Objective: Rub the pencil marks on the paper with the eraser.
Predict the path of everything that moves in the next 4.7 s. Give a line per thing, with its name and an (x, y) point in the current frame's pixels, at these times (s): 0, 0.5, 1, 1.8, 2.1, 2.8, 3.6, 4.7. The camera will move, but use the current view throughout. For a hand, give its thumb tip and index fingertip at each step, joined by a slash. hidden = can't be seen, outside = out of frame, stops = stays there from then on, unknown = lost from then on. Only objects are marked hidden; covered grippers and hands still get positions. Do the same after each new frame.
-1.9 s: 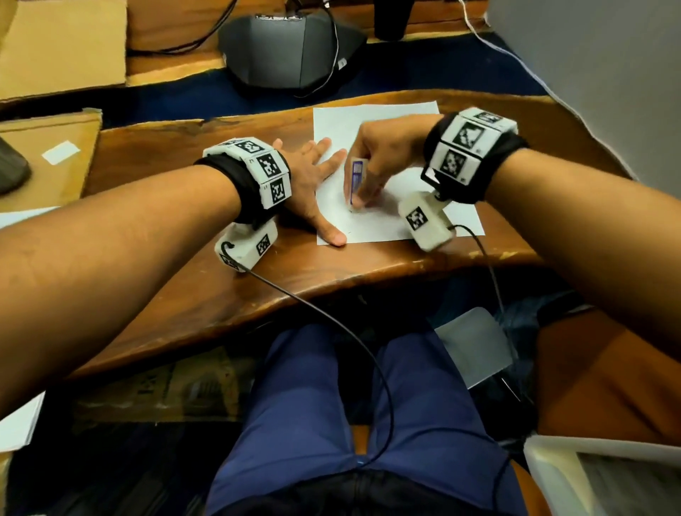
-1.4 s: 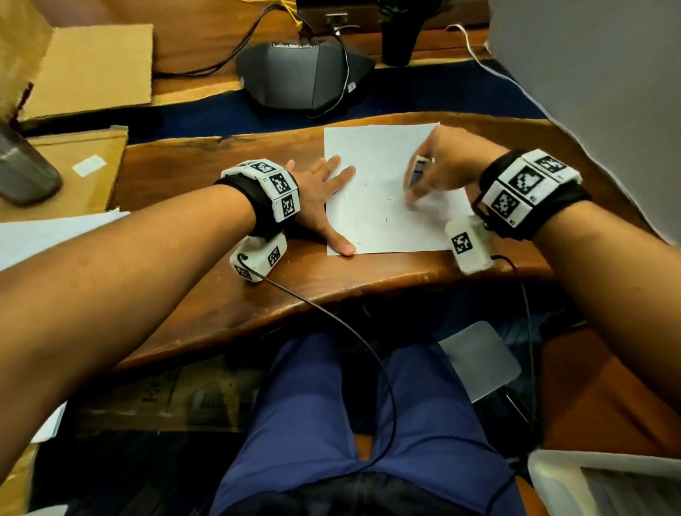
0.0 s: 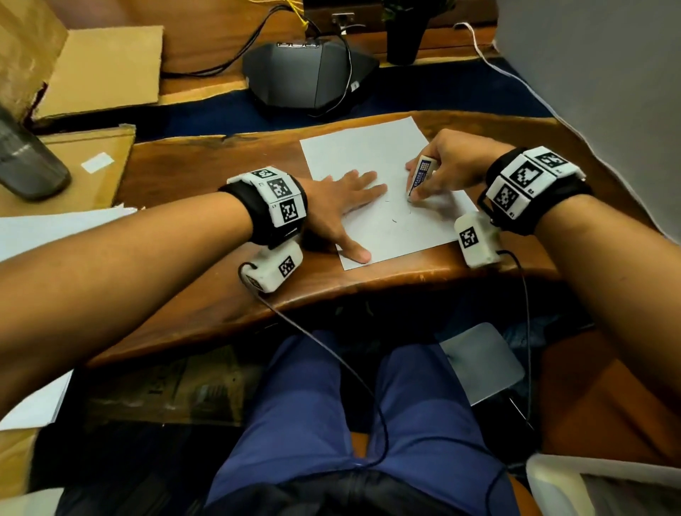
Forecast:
white sheet of paper: (381, 188) (381, 188) (381, 188) (347, 194) stops
white eraser with blue label: (421, 178) (381, 211) (369, 203) (415, 179) (392, 204) (411, 175) (411, 187) (426, 166)
left hand: (369, 256)/(384, 183) (365, 255)/(382, 183) (366, 254)/(381, 187) (369, 249)/(387, 189) (368, 256)/(397, 186) (368, 258)/(397, 182) (364, 258)/(398, 177) (368, 260)/(396, 175)
right hand: (410, 200)/(412, 184) (375, 230)/(368, 220) (367, 217)/(358, 208) (406, 204)/(410, 188) (389, 225)/(394, 211) (393, 199)/(400, 189) (397, 210)/(403, 198) (406, 188)/(417, 175)

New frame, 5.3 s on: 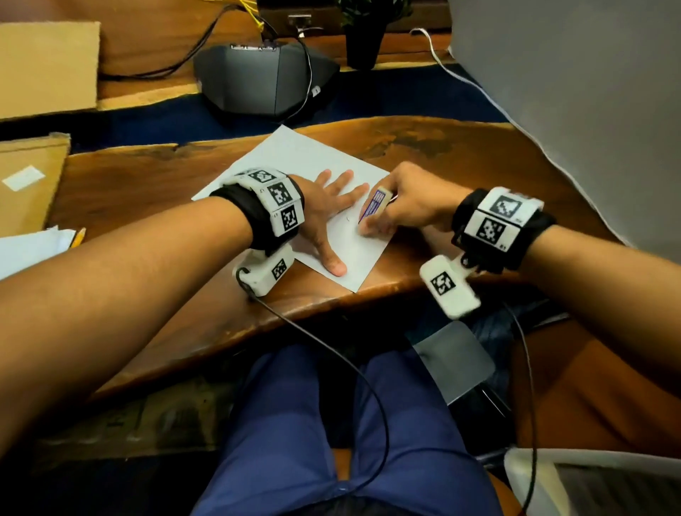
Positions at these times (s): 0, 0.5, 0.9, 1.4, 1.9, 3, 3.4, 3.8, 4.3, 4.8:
white eraser with blue label: (375, 206) (402, 170) (402, 169) (351, 211) (381, 164) (385, 175) (392, 162) (394, 169) (418, 154) (435, 167)
left hand: (339, 277)/(364, 185) (339, 275)/(365, 184) (339, 275)/(364, 184) (340, 274)/(355, 182) (338, 274)/(350, 177) (365, 233)/(369, 171) (362, 236)/(374, 166) (363, 237)/(374, 167) (363, 237)/(372, 165) (315, 168)/(273, 139)
right hand: (363, 230)/(370, 218) (387, 193)/(396, 181) (388, 195)/(394, 182) (344, 235)/(347, 223) (365, 187)/(376, 177) (374, 201)/(378, 187) (383, 184)/(385, 175) (382, 189)/(387, 181) (400, 179)/(408, 167) (418, 188)/(426, 174)

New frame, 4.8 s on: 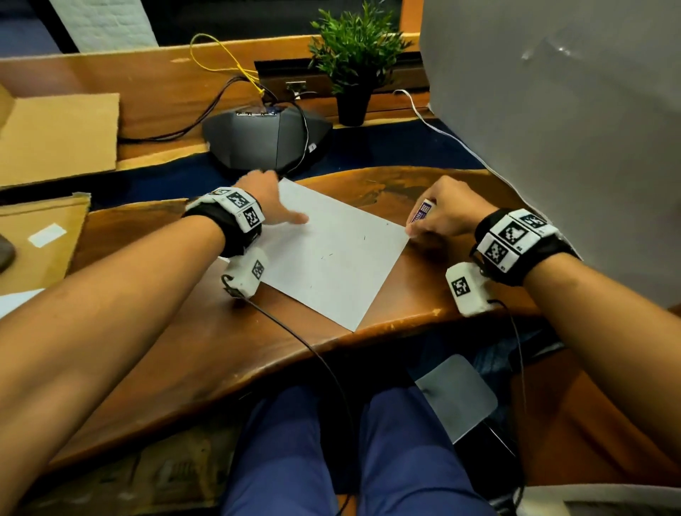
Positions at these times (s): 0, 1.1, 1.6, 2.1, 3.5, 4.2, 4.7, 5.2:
white sheet of paper: (314, 249) (369, 138) (384, 115) (378, 105) (318, 142) (207, 270) (220, 285) (220, 285)
white eraser with blue label: (421, 214) (468, 191) (471, 160) (488, 113) (429, 165) (320, 227) (321, 224) (306, 225)
left hand: (314, 217)/(276, 193) (323, 96)/(324, 92) (299, 87)/(306, 74) (282, 90)/(302, 74) (232, 119)/(233, 121) (139, 232)/(124, 237) (291, 300)/(288, 237) (293, 303)/(290, 228)
right hand: (407, 232)/(414, 219) (438, 202)/(446, 197) (446, 163)/(454, 153) (462, 110)/(473, 100) (404, 171)/(405, 168) (305, 247)/(306, 239) (310, 242)/(315, 234) (296, 245)/(304, 233)

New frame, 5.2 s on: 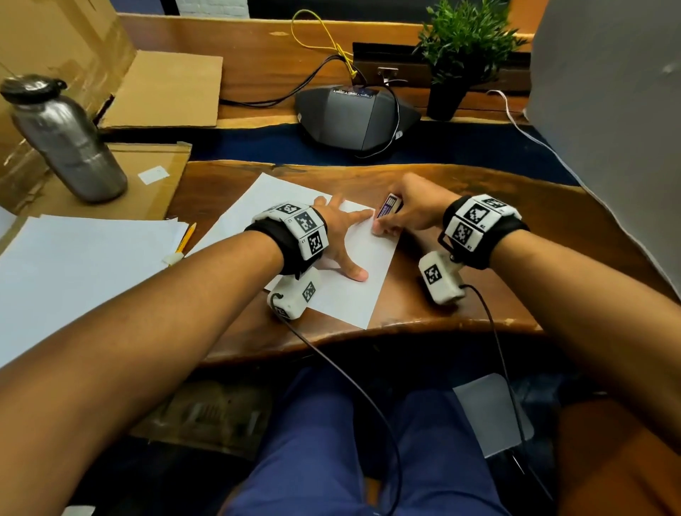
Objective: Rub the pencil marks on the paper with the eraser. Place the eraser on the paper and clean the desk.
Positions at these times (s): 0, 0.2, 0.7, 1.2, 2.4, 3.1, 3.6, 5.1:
white sheet of paper: (299, 249) (299, 249) (299, 249) (299, 249) (320, 244) (359, 156) (338, 123) (262, 189)
white eraser with blue label: (387, 209) (389, 214) (387, 218) (377, 210) (408, 215) (467, 195) (499, 124) (286, 190)
left hand: (364, 281)/(369, 209) (362, 281)/(368, 208) (364, 282)/(368, 209) (364, 281)/(363, 206) (280, 225)/(241, 203) (301, 85)/(308, 84) (254, 73)/(260, 68) (257, 207)/(246, 167)
right hand: (374, 226)/(383, 216) (376, 230)/(385, 220) (377, 234)/(385, 222) (368, 230)/(376, 221) (389, 233)/(399, 225) (445, 209)/(451, 210) (486, 113)/(470, 114) (306, 201)/(325, 184)

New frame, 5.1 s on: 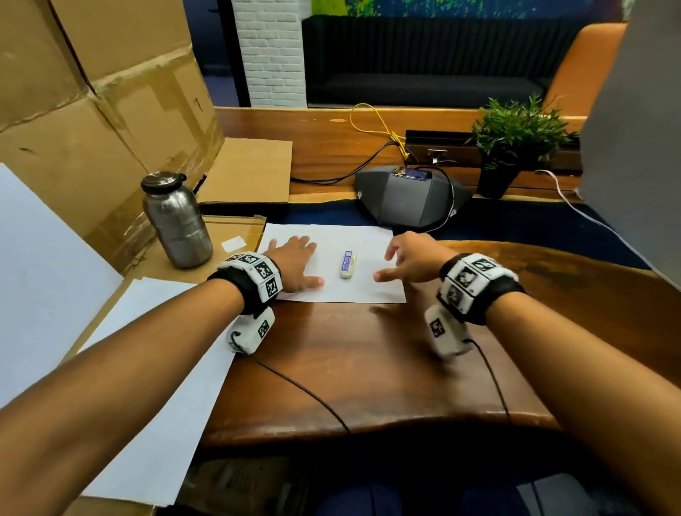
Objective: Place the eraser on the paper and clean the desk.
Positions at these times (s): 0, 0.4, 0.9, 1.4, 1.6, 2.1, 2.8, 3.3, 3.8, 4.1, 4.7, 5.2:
left hand: (323, 278)/(314, 241) (445, 322)/(422, 277) (587, 369)/(538, 309) (573, 370)/(518, 298) (637, 373)/(583, 316) (624, 371)/(551, 296) (667, 386)/(617, 311) (592, 306)/(551, 267) outside (653, 334)/(676, 341) outside (581, 391)/(498, 317)
right hand: (371, 277)/(387, 260) (598, 349)/(595, 339) outside outside outside outside stops

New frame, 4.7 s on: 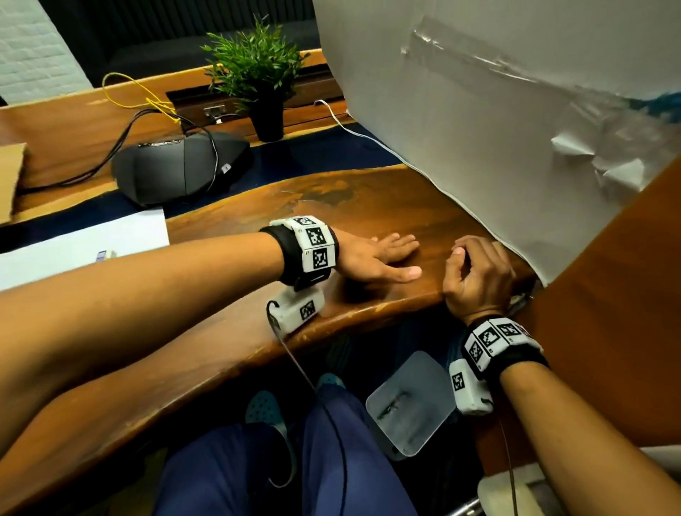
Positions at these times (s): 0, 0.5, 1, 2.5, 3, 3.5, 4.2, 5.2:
white plastic waste bin: (411, 404) (411, 404) (411, 404) (411, 404) (411, 404) (395, 403) (390, 438) (415, 464)
left hand: (414, 273)/(412, 240) (327, 293)/(271, 256) (351, 291)/(289, 252) (334, 308)/(328, 278) (345, 297)/(334, 254) (347, 291)/(337, 248) (338, 299)/(348, 245) (392, 290)/(390, 246)
right hand: (460, 250)/(456, 254) (460, 250)/(457, 255) (461, 248)/(457, 254) (395, 303)/(402, 329) (425, 432)/(426, 424) (403, 422)/(400, 419) (391, 415)/(377, 406) (401, 396)/(389, 396)

